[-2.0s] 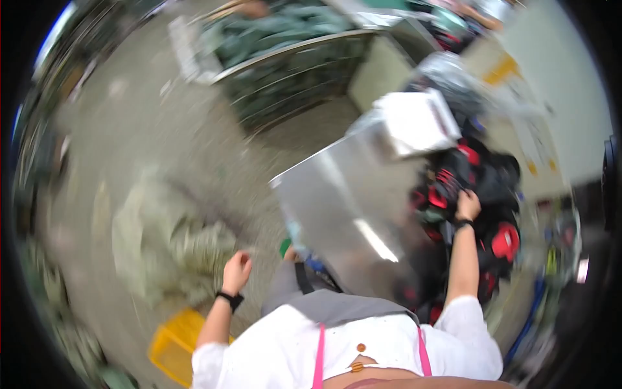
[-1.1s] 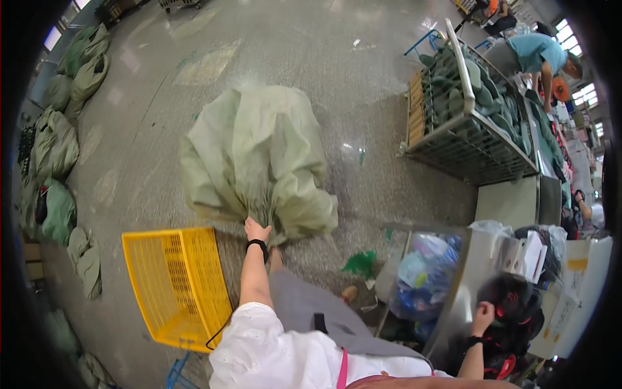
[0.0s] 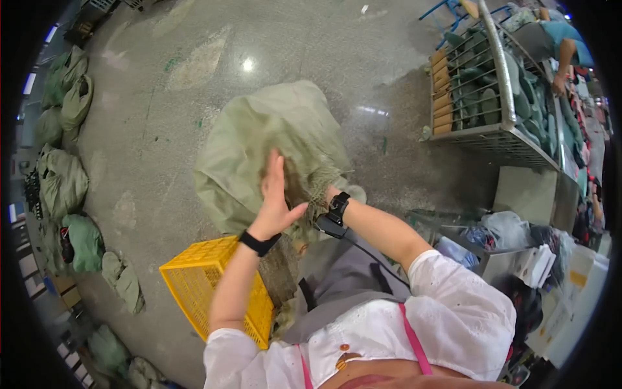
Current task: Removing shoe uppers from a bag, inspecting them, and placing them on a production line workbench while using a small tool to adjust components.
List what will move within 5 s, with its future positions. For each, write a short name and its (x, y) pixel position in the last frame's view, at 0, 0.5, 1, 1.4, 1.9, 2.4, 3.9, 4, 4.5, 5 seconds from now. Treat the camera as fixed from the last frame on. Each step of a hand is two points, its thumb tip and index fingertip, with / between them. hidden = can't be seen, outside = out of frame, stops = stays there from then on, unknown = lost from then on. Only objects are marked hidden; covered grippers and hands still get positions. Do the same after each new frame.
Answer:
pale green woven sack: (272, 154) (291, 133) (255, 138) (272, 155) (283, 147) (332, 146) (331, 289) stops
bundle of black and red shoe uppers: hidden hidden hidden (292, 184) (293, 172) (293, 174) (482, 352) outside (512, 347) (526, 239)
small black thread snips: hidden (367, 91) hidden hidden hidden (350, 224) (395, 292) (429, 308) (524, 301) (569, 217)
left hand: (302, 200)/(278, 152) (194, 179)/(196, 170) (280, 167)/(282, 159) (234, 232)/(233, 234) (275, 155)/(276, 153) (264, 166)/(269, 165) unknown
right hand: (305, 167)/(289, 170) (366, 107)/(367, 105) (297, 124)/(293, 121) (319, 225)/(309, 224) (327, 214)/(319, 210) (352, 226)/(350, 225) (395, 295)/(396, 289) (425, 305)/(431, 301) (515, 304)/(509, 304) (570, 211)/(571, 202)

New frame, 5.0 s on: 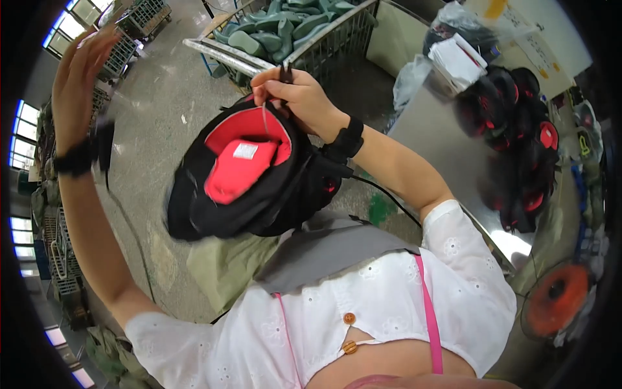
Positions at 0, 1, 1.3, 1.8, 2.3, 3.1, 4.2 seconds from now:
bundle of black and red shoe uppers: (255, 175) (281, 42) (324, 62) (431, 19) (465, 155) (464, 162) (478, 161)
small black thread snips: (286, 78) outside (408, 31) (543, 49) hidden hidden hidden
left hand: (100, 42)/(117, 31) (259, 57)/(289, 60) (274, 54)/(310, 67) (398, 22)/(403, 6) (460, 203)/(461, 192) (476, 130)/(485, 117) (474, 122)/(464, 119)
right hand: (273, 82)/(259, 84) outside (403, 6)/(394, 3) (547, 36)/(542, 31) (510, 200)/(510, 194) (522, 151)/(519, 145) (516, 152)/(516, 148)

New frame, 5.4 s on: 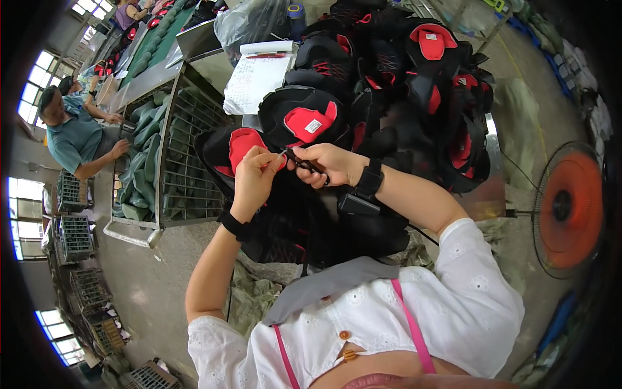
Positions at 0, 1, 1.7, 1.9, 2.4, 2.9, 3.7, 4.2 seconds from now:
bundle of black and red shoe uppers: (301, 190) (281, 207) (144, 280) (123, 278) (81, 191) (89, 114) outside (194, 8)
small black thread snips: (306, 165) (315, 161) (154, 259) (130, 242) (113, 94) (137, 9) hidden hidden
white tie string: (283, 156) (289, 179) (163, 131) (138, 121) (95, 104) (105, 30) hidden hidden
left hand: (279, 162)/(279, 159) (274, 186)/(274, 188) (156, 269)/(153, 267) (127, 258)/(127, 254) (68, 209)/(71, 207) (66, 125)/(68, 124) outside (168, 34)/(171, 39)
right hand: (295, 149)/(291, 168) (309, 151)/(302, 166) (151, 271)/(158, 271) (128, 253)/(134, 256) (107, 104)/(110, 107) (132, 17)/(134, 20) outside (188, 1)/(189, 1)

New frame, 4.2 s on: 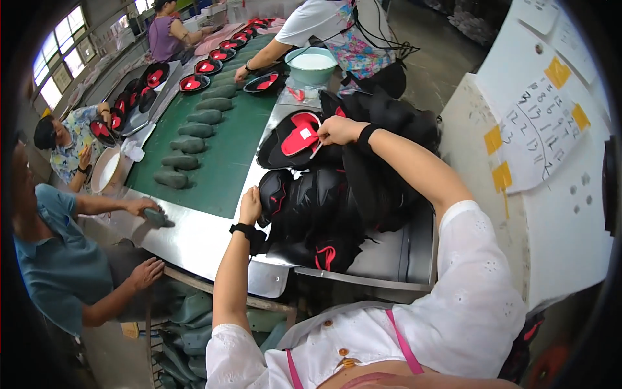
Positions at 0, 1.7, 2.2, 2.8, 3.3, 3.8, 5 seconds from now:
bundle of black and red shoe uppers: (342, 180) (344, 193) (344, 193) (344, 193) (344, 193) hidden hidden
small black thread snips: hidden (392, 316) outside outside outside outside outside
white tie string: hidden (293, 373) outside outside outside outside outside
left hand: (255, 185)/(256, 192) outside unknown
right hand: (325, 144)/(325, 141) (379, 321)/(380, 313) outside outside outside unknown

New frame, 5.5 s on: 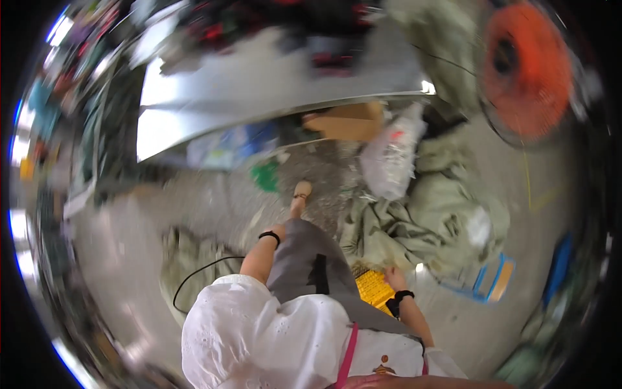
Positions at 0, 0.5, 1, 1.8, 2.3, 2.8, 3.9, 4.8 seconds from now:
pale green woven sack: (197, 267) (197, 267) (203, 315) (197, 332) (205, 325) (195, 336) (207, 326) (278, 296)
bundle of black and red shoe uppers: hidden hidden hidden hidden hidden (211, 320) (233, 303) (131, 386)
small black thread snips: (347, 290) (310, 289) (276, 286) (235, 292) (218, 294) (172, 302) (177, 299) (127, 336)
left hand: (280, 236)/(279, 232) (283, 326)/(282, 326) (234, 305)/(233, 304) (228, 317)/(223, 317) (214, 308)/(219, 303) (230, 332)/(226, 332) (255, 307)/(263, 310) outside
right hand: (386, 270)/(384, 275) (383, 243)/(387, 239) (275, 287)/(278, 287) (248, 288)/(247, 290) (220, 295)/(220, 298) (174, 305)/(172, 306) (181, 303)/(181, 304) (132, 343)/(133, 347)

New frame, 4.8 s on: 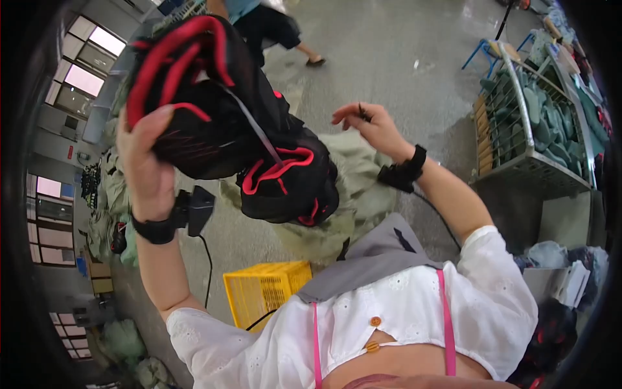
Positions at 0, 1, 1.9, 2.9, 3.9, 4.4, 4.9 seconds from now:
bundle of black and red shoe uppers: (243, 126) (457, 55) outside outside outside outside outside
small black thread snips: (364, 114) hidden outside outside outside outside outside
left hand: (158, 108)/(158, 87) (441, 33)/(423, 10) (369, 6)/(366, 7) outside outside outside outside
right hand: (349, 118)/(338, 116) (461, 95)/(454, 89) outside outside outside outside outside

